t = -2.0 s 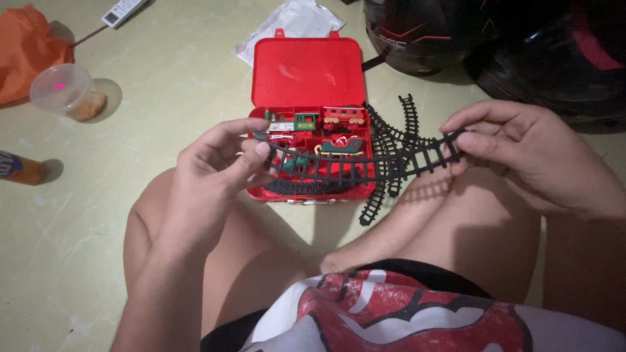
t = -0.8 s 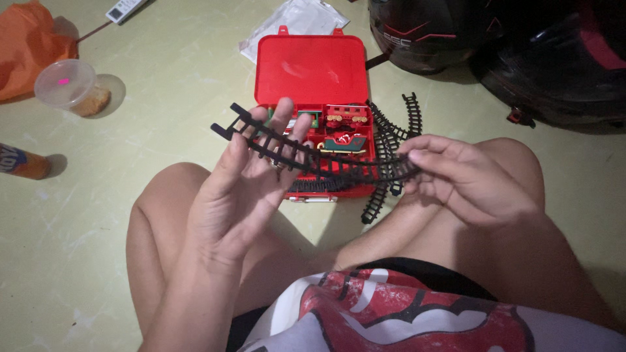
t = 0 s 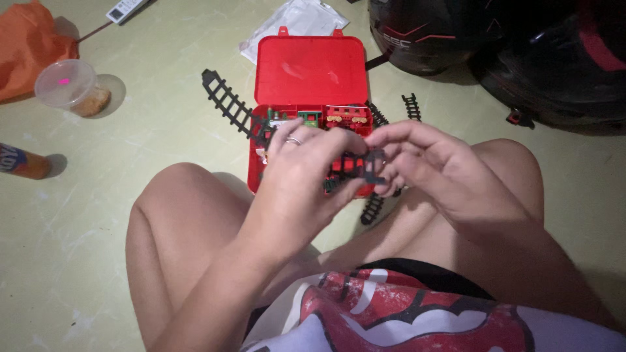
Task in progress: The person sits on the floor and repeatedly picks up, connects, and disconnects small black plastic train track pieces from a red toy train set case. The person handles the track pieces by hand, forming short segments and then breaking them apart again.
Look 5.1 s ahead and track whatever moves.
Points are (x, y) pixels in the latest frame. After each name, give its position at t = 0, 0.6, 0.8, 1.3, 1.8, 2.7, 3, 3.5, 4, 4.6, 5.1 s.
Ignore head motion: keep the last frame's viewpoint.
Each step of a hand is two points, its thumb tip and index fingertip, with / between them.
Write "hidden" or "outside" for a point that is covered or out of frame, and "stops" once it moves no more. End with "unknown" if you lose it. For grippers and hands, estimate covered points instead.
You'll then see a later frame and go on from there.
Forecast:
black curved track piece: (279, 142) (282, 183) (278, 170) (288, 159) (352, 174) (338, 172) (338, 172) (343, 170) (336, 174) (348, 145) (392, 166)
left hand: (359, 183)/(359, 153) (375, 205)/(362, 174) (368, 207)/(367, 172) (386, 205)/(377, 159) (296, 145)/(285, 114) (226, 117)/(234, 110) (234, 134)/(236, 113) (221, 131)/(233, 118) (212, 123)/(227, 108) (369, 195)/(367, 163) (353, 196)/(338, 127)
right hand: (394, 161)/(369, 142) (382, 174)/(383, 182) (381, 188)/(373, 187) (393, 182)/(390, 186) (436, 169)/(422, 173) (451, 182)/(431, 150) (456, 181)/(438, 151) (475, 172)/(446, 142) (455, 198)/(435, 151) (385, 204)/(377, 141) (421, 178)/(405, 145)

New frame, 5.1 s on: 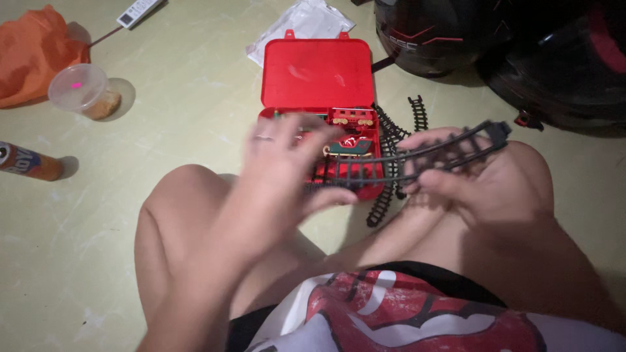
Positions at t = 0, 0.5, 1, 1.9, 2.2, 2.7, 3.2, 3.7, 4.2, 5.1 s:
black curved track piece: (391, 169) (400, 165) (390, 169) (358, 167) (369, 177) (367, 170) (351, 181) (350, 181) (339, 178) (316, 188)
left hand: (353, 199)/(337, 130) (263, 132)/(271, 128) (263, 148)/(275, 142) (365, 186)/(369, 136) (366, 199)/(379, 151) (282, 154)/(281, 138) (253, 141)/(264, 131) (255, 148)/(262, 146) (258, 157)/(261, 151) (261, 170)/(263, 166)
right hand: (420, 180)/(405, 148) (457, 171)/(436, 143) (454, 166)/(435, 137) (412, 170)/(404, 141) (413, 176)/(406, 155) (446, 160)/(440, 145) (451, 154)/(440, 141) (457, 150)/(449, 143) (435, 152)/(425, 143) (369, 167)/(369, 168)

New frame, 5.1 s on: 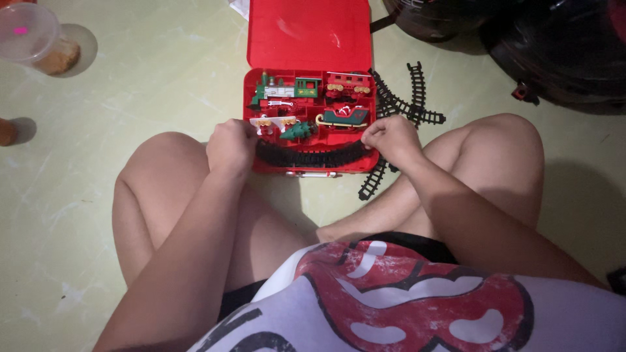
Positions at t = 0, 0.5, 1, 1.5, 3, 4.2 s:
left hand: (252, 137)/(254, 133) (246, 143)/(250, 144) (249, 148)/(251, 141) (248, 139)/(254, 132) (231, 171)/(241, 165) (214, 121)/(233, 131)
right hand: (366, 136)/(366, 138) (363, 139)/(365, 135) (398, 118)/(395, 109) (400, 116)/(436, 94) (427, 146)/(413, 132) (437, 140)/(413, 134)

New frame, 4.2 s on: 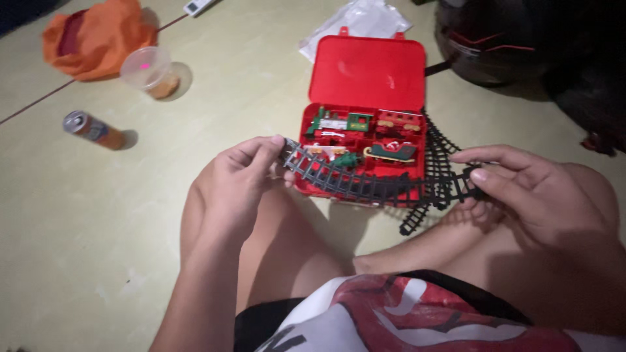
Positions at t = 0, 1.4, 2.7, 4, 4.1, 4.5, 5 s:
black curved track piece: (377, 190) (420, 199) (445, 190) (437, 191) (437, 191) (437, 201) (433, 188)
left hand: (275, 140)/(290, 150) (391, 202)/(394, 160) (328, 154)/(335, 138) (340, 192)/(345, 158) (334, 191)/(344, 152) (327, 205)/(341, 170) (339, 185)/(348, 145)
right hand: (485, 175)/(459, 167) (450, 191)/(442, 149) (523, 171)/(506, 155) (545, 151)/(523, 146) (542, 153)/(520, 148) (544, 155)/(522, 149) (539, 149)/(513, 149)

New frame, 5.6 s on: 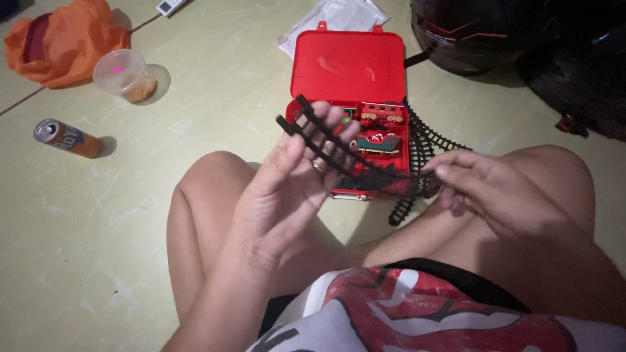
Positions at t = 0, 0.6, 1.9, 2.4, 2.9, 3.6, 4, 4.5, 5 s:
black curved track piece: (362, 168) (307, 164) (366, 150) (377, 143) (422, 156) (407, 214) (441, 197) (427, 181) (415, 174)
left hand: (296, 140)/(320, 107) (392, 205)/(408, 163) (265, 89)/(255, 85) (259, 106)/(289, 114) (295, 185)/(294, 148) (428, 156)/(428, 141) (371, 119)/(369, 95) (291, 127)/(300, 128) (279, 118)/(303, 118)
right hand: (447, 173)/(430, 170) (419, 178)/(404, 179) (471, 163)/(460, 161) (492, 166)/(486, 145) (606, 191)/(587, 151) (434, 200)/(408, 152) (534, 135)/(519, 126) (551, 137)/(528, 138) (553, 130)/(527, 135)

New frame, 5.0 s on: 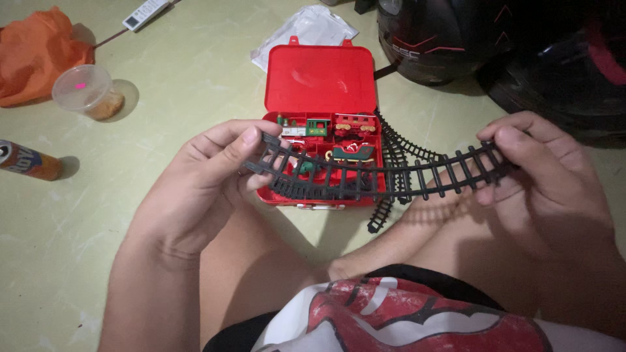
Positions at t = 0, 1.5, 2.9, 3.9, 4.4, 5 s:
black curved track piece: (386, 182) (398, 166) (325, 98) (394, 170) (389, 174) (407, 181)
left hand: (249, 132)/(274, 131) (333, 170)/(313, 124) (365, 162)/(376, 125) (278, 132)/(281, 123) (272, 135)/(281, 124) (313, 205)/(312, 190)
right hand: (510, 135)/(487, 140) (484, 142)/(470, 132) (404, 178)/(390, 172) (493, 133)/(477, 129) (486, 136)/(469, 132) (501, 120)/(479, 109)

